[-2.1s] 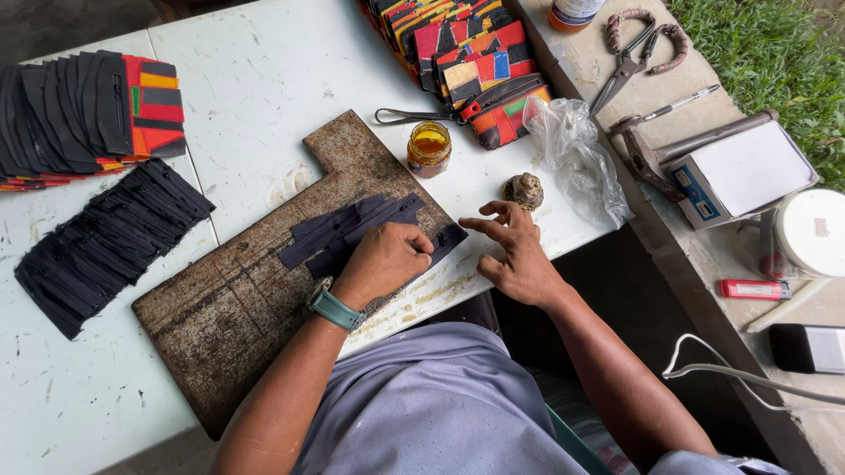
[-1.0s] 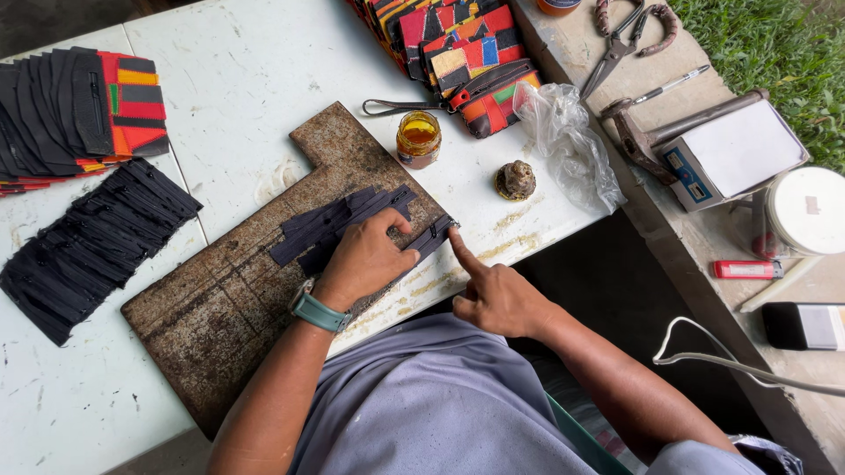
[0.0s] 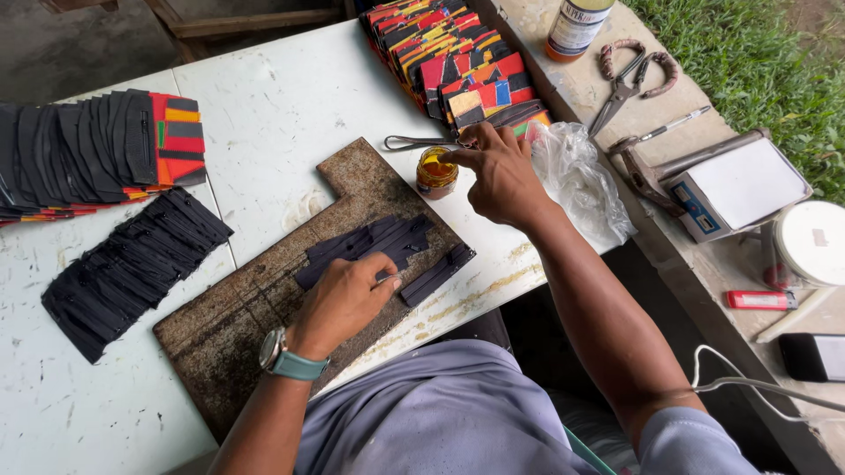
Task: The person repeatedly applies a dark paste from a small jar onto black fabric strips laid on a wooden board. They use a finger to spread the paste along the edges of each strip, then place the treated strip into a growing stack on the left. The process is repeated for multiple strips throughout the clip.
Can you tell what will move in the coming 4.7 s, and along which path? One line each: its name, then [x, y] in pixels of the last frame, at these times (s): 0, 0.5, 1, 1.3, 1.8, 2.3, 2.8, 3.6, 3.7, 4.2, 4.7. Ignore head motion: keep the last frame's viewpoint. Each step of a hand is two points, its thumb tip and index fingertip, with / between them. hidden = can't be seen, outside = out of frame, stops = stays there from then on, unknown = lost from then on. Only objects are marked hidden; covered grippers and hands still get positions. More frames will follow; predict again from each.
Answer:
black zipper strip: [437, 274] [439, 273] [432, 274] [434, 273] [435, 272] [437, 278] [446, 280] [443, 287] [444, 284] [475, 281] [464, 275]
left hand: [394, 282]/[388, 276] [418, 293]/[423, 279] [413, 297]/[416, 282] [410, 293]/[416, 285] [423, 255]/[421, 252] [445, 259]/[445, 260] [449, 258]/[450, 257] [443, 262]/[443, 266] [449, 261]/[439, 266] [468, 278]/[465, 271] [426, 281]/[408, 264]
right hand: [487, 185]/[443, 165] [499, 347]/[475, 255] [482, 343]/[468, 256] [466, 354]/[449, 266] [462, 356]/[426, 291] [454, 363]/[417, 315] [507, 280]/[530, 225] [511, 272]/[542, 217] [513, 269]/[541, 214] [495, 306]/[550, 206] [476, 290]/[506, 214]

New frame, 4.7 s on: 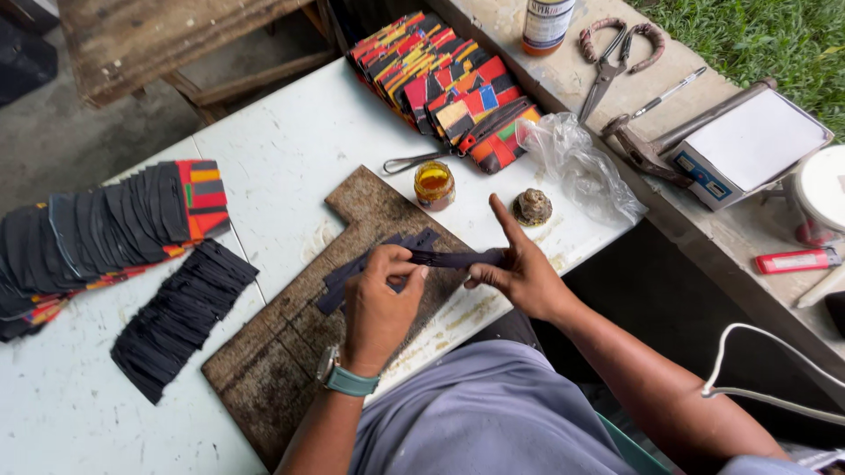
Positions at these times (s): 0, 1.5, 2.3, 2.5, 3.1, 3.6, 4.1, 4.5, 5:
black zipper strip: [457, 260] [441, 274] [443, 269] [444, 269] [442, 268] [440, 265] [442, 265] stops
left hand: [422, 270]/[404, 256] [422, 288]/[402, 279] [424, 288]/[405, 282] [424, 286]/[403, 281] [420, 284]/[400, 280] [420, 286]/[401, 282] [426, 283]/[407, 279] stops
right hand: [472, 273]/[494, 199] [439, 191]/[422, 170] [472, 250]/[478, 204] [491, 242]/[479, 203] [495, 267]/[467, 234] [495, 298]/[473, 230] [488, 310]/[475, 237] [488, 333]/[468, 262] [454, 174]/[425, 166]

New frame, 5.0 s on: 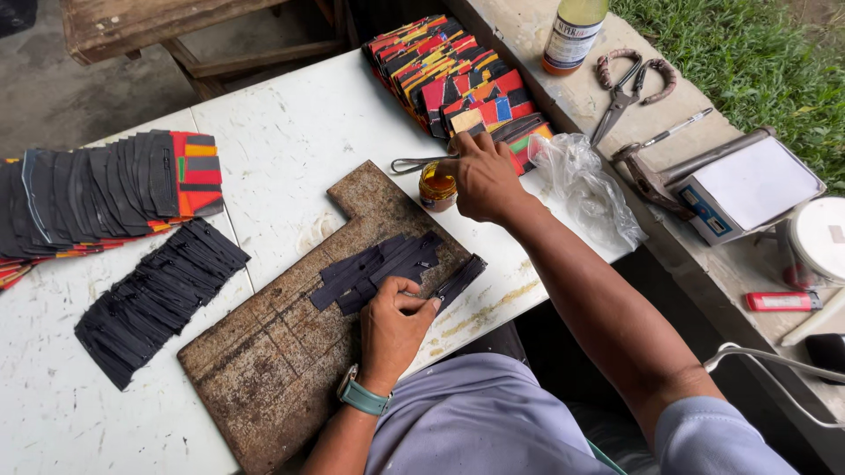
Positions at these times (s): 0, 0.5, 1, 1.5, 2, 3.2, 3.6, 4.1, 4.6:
black zipper strip: [456, 284] [452, 281] [448, 277] [448, 277] [449, 279] [445, 279] [400, 270] [188, 315] [101, 356]
left hand: [437, 300]/[415, 290] [433, 298]/[414, 288] [428, 292]/[410, 286] [428, 290]/[410, 284] [425, 292]/[408, 285] [421, 291]/[404, 283] [382, 291]/[370, 284] [167, 332]/[130, 338] [73, 373]/[33, 382]
right hand: [469, 186]/[439, 175] [482, 190]/[445, 181] [512, 337]/[483, 256] [492, 347]/[465, 269] [472, 372]/[450, 288] [496, 304]/[485, 262] [505, 284]/[505, 243] [498, 272]/[516, 224] [502, 267]/[522, 221]

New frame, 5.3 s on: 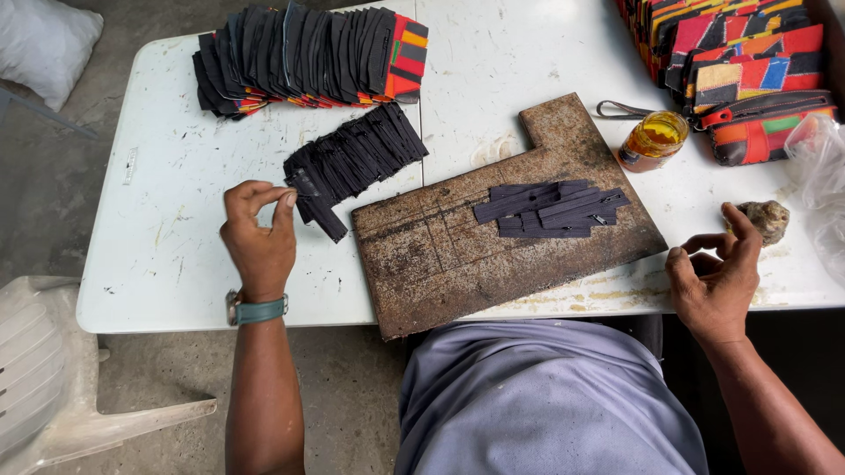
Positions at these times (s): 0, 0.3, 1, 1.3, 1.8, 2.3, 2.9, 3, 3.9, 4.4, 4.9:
black zipper strip: [316, 206] [323, 172] [317, 178] hidden hidden hidden hidden hidden hidden hidden hidden
black zipper strip: hidden hidden hidden hidden hidden hidden [628, 260] [646, 238] stops
left hand: [291, 195]/[264, 185] [301, 158]/[280, 149] [293, 148]/[278, 134] [286, 144]/[281, 128] [519, 219]/[513, 207] [514, 206]/[508, 209] [622, 263]/[625, 254] [641, 251]/[638, 243] [635, 249]/[630, 240] stops
right hand: [677, 254]/[728, 212] [678, 253]/[728, 210] [676, 250]/[723, 209] [677, 248]/[720, 210] [677, 169]/[686, 138] [657, 170]/[656, 149] [775, 205]/[805, 164] [767, 238]/[785, 193] [690, 281]/[678, 231] [687, 279]/[672, 228] [676, 302]/[672, 239]

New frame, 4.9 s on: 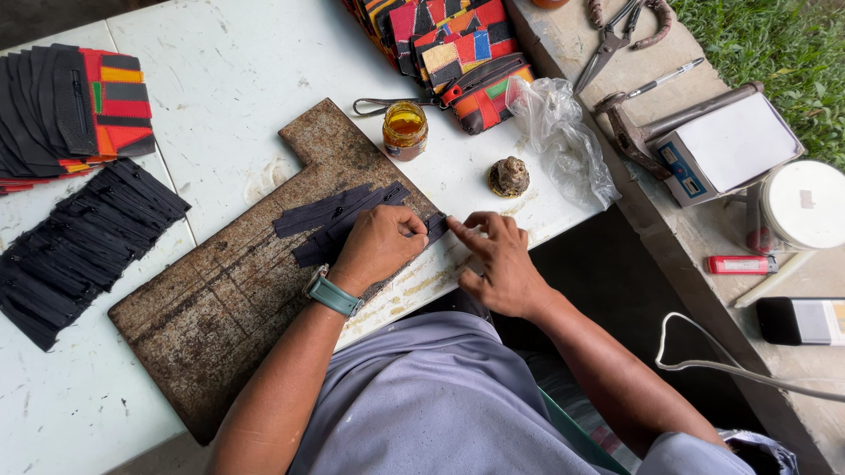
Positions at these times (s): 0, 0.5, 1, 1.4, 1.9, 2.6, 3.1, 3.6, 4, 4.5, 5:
black zipper strip: [430, 231] [424, 233] [419, 248] [419, 248] [419, 248] [420, 246] [417, 248] [420, 249] [418, 251] [420, 248] [422, 255]
left hand: [426, 238]/[418, 232] [417, 246]/[408, 238] [388, 243]/[380, 242] [376, 243]/[369, 242] [380, 248]/[373, 241] [395, 258]/[404, 243] [399, 266]/[409, 249] [393, 263]/[405, 257] [400, 260]/[406, 248] [400, 260]/[397, 254] [403, 247]/[402, 245]
right hand: [472, 278]/[452, 222] [457, 291]/[448, 224] [456, 142]/[416, 116] [449, 128]/[411, 127] [473, 139]/[423, 128] [484, 310]/[462, 216] [467, 315]/[449, 230] [451, 336]/[428, 251] [442, 341]/[421, 261] [435, 322]/[407, 267] [449, 160]/[436, 133]

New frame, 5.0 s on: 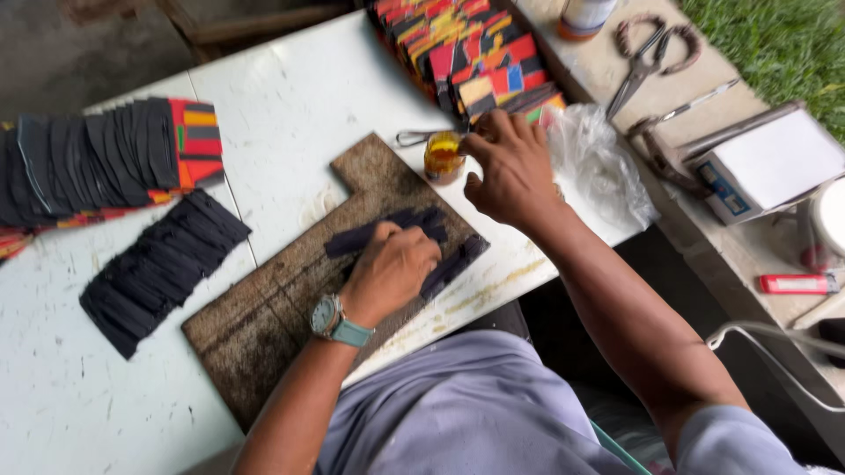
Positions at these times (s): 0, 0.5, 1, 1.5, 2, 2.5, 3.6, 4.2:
black zipper strip: [453, 267] [455, 260] [452, 255] [449, 260] [452, 260] [467, 248] [451, 255] [453, 253]
left hand: [435, 259]/[434, 257] [437, 269]/[450, 263] [439, 272]/[447, 261] [439, 257]/[446, 251] [457, 237]/[457, 243] [459, 248]/[450, 241] [428, 266]/[406, 255] [433, 265]/[415, 261]
right hand: [477, 177]/[465, 152] [463, 159]/[447, 141] [506, 325]/[484, 234] [482, 340]/[453, 258] [477, 334]/[438, 279] [455, 287]/[499, 188] [476, 171]/[473, 140] [449, 162]/[437, 143]

